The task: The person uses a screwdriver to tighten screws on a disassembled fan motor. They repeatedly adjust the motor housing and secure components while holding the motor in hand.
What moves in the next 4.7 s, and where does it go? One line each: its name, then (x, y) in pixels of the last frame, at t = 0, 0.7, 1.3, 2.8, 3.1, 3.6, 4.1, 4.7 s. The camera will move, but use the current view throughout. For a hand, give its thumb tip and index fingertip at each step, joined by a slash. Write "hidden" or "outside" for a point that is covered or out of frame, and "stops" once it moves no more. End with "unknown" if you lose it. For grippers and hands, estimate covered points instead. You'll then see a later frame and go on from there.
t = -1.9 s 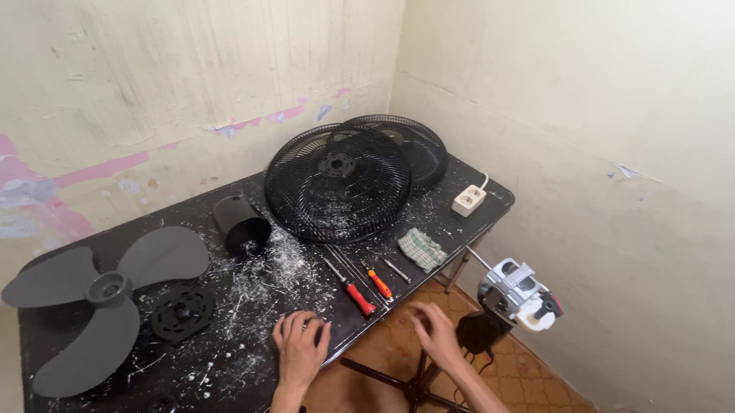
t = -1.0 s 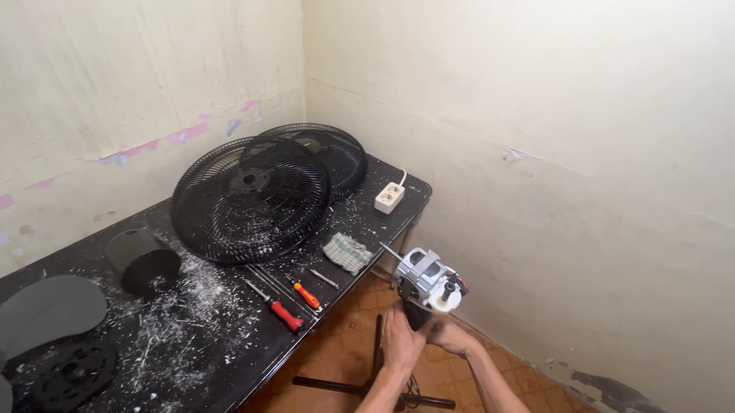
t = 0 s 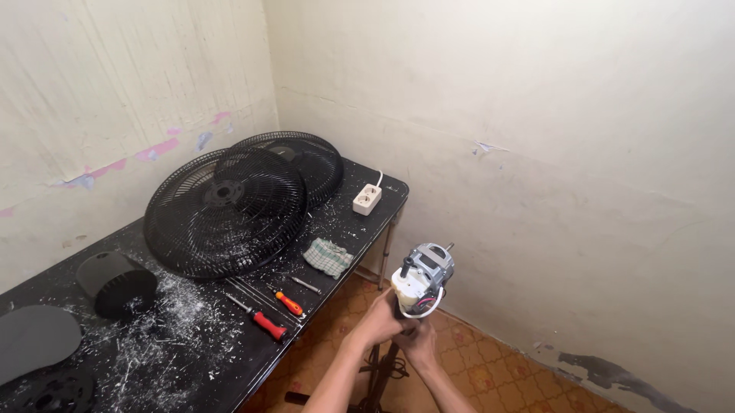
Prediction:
fan motor on black stand: (420, 281) (424, 282) (398, 279) (393, 277) (396, 276) (401, 280) (400, 282) (403, 287)
left hand: (417, 325)/(410, 286) (422, 314)/(416, 286) (366, 312)/(357, 282) (377, 308)/(372, 299) (377, 307)/(376, 298) (377, 311)/(376, 302) (381, 318)/(375, 305) (387, 323)/(383, 311)
right hand: (393, 331)/(409, 311) (400, 324)/(418, 299) (381, 328)/(412, 297) (395, 310)/(391, 302) (392, 313)/(392, 304) (399, 317)/(395, 309) (396, 320)/(394, 315) (405, 326)/(401, 317)

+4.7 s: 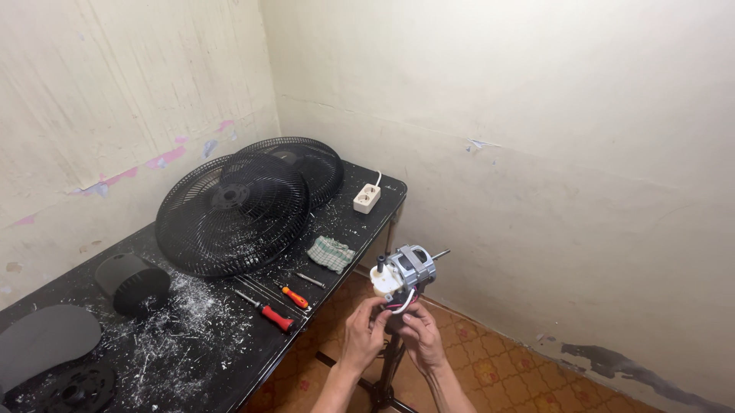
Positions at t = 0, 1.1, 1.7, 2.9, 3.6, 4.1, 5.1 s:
fan motor on black stand: (402, 276) (403, 277) (404, 275) (398, 273) (397, 272) (395, 269) (425, 249)
left hand: (389, 312)/(384, 301) (392, 312)/(387, 302) (390, 318)/(399, 295) (389, 319)/(395, 304) (391, 315)/(392, 302) (386, 312)/(367, 299) (424, 284)/(399, 261)
right hand: (406, 314)/(402, 306) (405, 314)/(403, 308) (404, 313)/(402, 306) (403, 320)/(421, 303) (419, 313)/(420, 296) (434, 298)/(432, 284) (411, 306)/(410, 282)

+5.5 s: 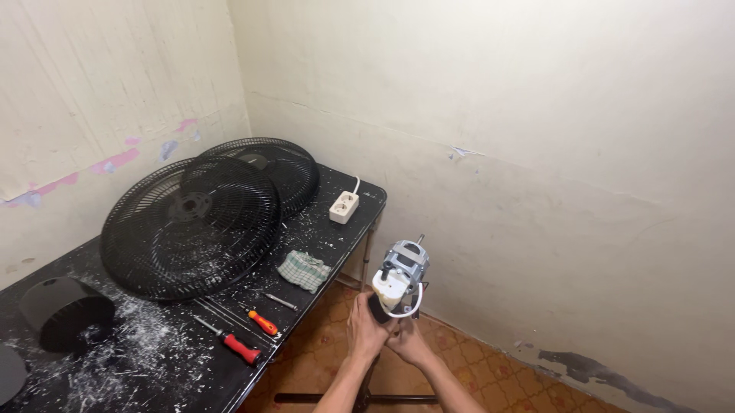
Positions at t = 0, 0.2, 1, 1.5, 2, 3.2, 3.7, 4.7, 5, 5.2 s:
fan motor on black stand: (399, 280) (377, 283) (376, 284) (376, 284) (376, 284) (374, 273) (380, 279) (384, 281) stops
large red and black screwdriver: (231, 342) (231, 342) (231, 357) (250, 341) (411, 335) (413, 343) (406, 347) (406, 348) (406, 351) (413, 351)
left hand: (399, 314)/(371, 292) (381, 328)/(357, 294) (236, 338)/(212, 337) (261, 341)/(244, 321) (385, 333)/(375, 329) (390, 305)/(366, 273) (394, 276)/(390, 244) (393, 276)/(392, 247) (394, 282)/(396, 252) (392, 282)/(394, 252)
right hand: (379, 335)/(384, 304) (368, 340)/(376, 307) (386, 361)/(408, 317) (407, 338)/(409, 318) (418, 357)/(411, 334) (422, 359)/(415, 333) (417, 361)/(405, 337) (418, 356)/(406, 358) (413, 355)/(388, 335) (421, 354)/(393, 337)

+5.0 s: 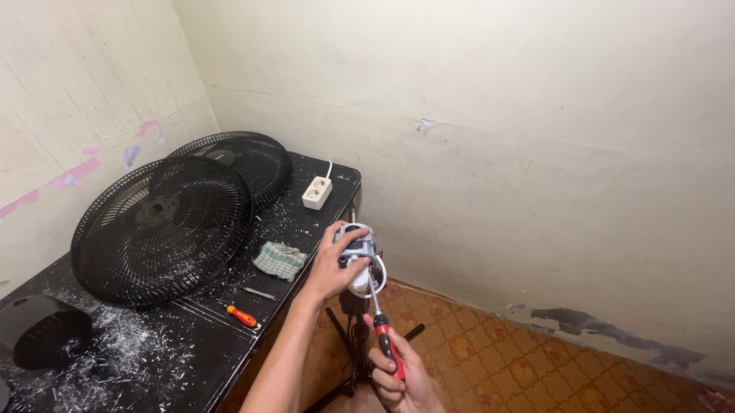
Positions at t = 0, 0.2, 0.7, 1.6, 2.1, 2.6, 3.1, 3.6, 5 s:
large red and black screwdriver: (382, 329) (389, 328) (384, 330) (390, 321) (389, 316) (382, 327) (382, 329) (376, 329) (321, 339)
left hand: (367, 264)/(366, 233) (364, 263)/(364, 233) (363, 263)/(364, 233) (364, 259)/(362, 229) (357, 261)/(359, 231) (357, 259)/(358, 228) (357, 262)/(361, 231) (355, 263)/(357, 232) (327, 345)/(325, 334)
right hand: (392, 333)/(366, 316) (400, 330)/(372, 317) (388, 332)/(373, 324) (407, 325)/(405, 348) (386, 341)/(383, 301) (392, 333)/(380, 308) (394, 332)/(376, 310) (388, 332)/(374, 308) (327, 367)/(331, 332)

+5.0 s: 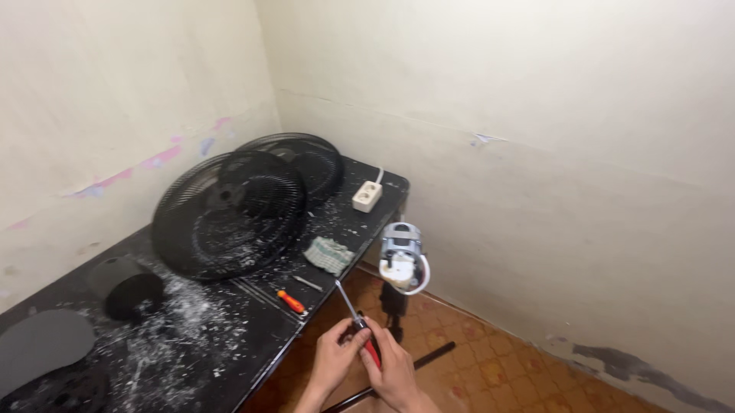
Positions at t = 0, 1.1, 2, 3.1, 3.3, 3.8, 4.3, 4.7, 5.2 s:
large red and black screwdriver: (361, 326) (271, 318) (266, 310) stops
small orange screwdriver: (289, 301) (283, 296) (410, 316) (417, 301) (416, 303) (416, 304) (416, 304) (419, 299) (416, 289)
left hand: (365, 333)/(363, 323) (268, 305)/(254, 311) (360, 281)/(342, 250) (397, 245)/(409, 232) (396, 244)/(409, 232) (395, 245)/(409, 233) (395, 244)/(409, 234) (394, 244)/(406, 235) (384, 239)/(387, 217)
right hand: (364, 352)/(370, 320) (286, 304)/(293, 296) (415, 321)/(405, 314) (423, 303)/(405, 296) (422, 305)/(405, 299) (423, 304)/(404, 299) (422, 303)/(404, 298) (416, 292)/(415, 284) (413, 294)/(417, 275)

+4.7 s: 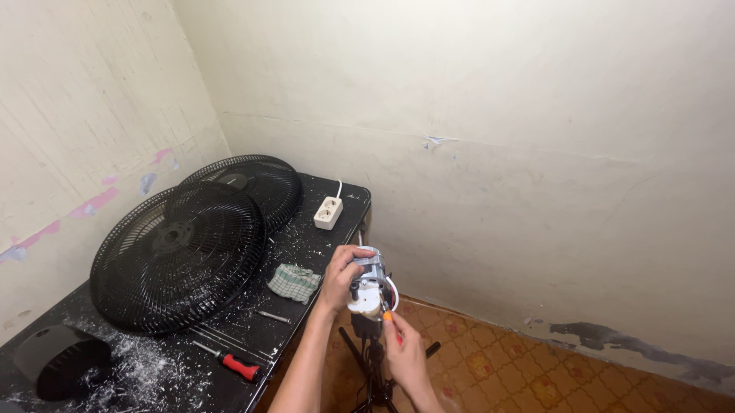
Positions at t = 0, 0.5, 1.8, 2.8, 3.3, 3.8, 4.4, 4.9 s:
fan motor on black stand: (367, 287) (362, 280) (356, 270) (356, 270) (356, 270) (356, 270) (355, 275) (373, 283)
small orange screwdriver: (390, 325) (386, 316) (378, 317) (375, 316) (380, 312) (380, 313) (378, 320) (365, 343)
left hand: (358, 269)/(370, 257) (347, 265)/(348, 239) (368, 298)/(379, 304) (369, 301)/(377, 315) (369, 299)/(382, 306) (375, 297)/(387, 305) (373, 301)/(386, 312) (371, 317)/(380, 333)
right hand: (388, 316)/(387, 307) (385, 319)/(387, 298) (391, 325)/(377, 326) (380, 321)/(369, 326) (389, 317)/(371, 321) (392, 316)/(372, 322) (364, 329)/(360, 300) (366, 329)/(373, 311)

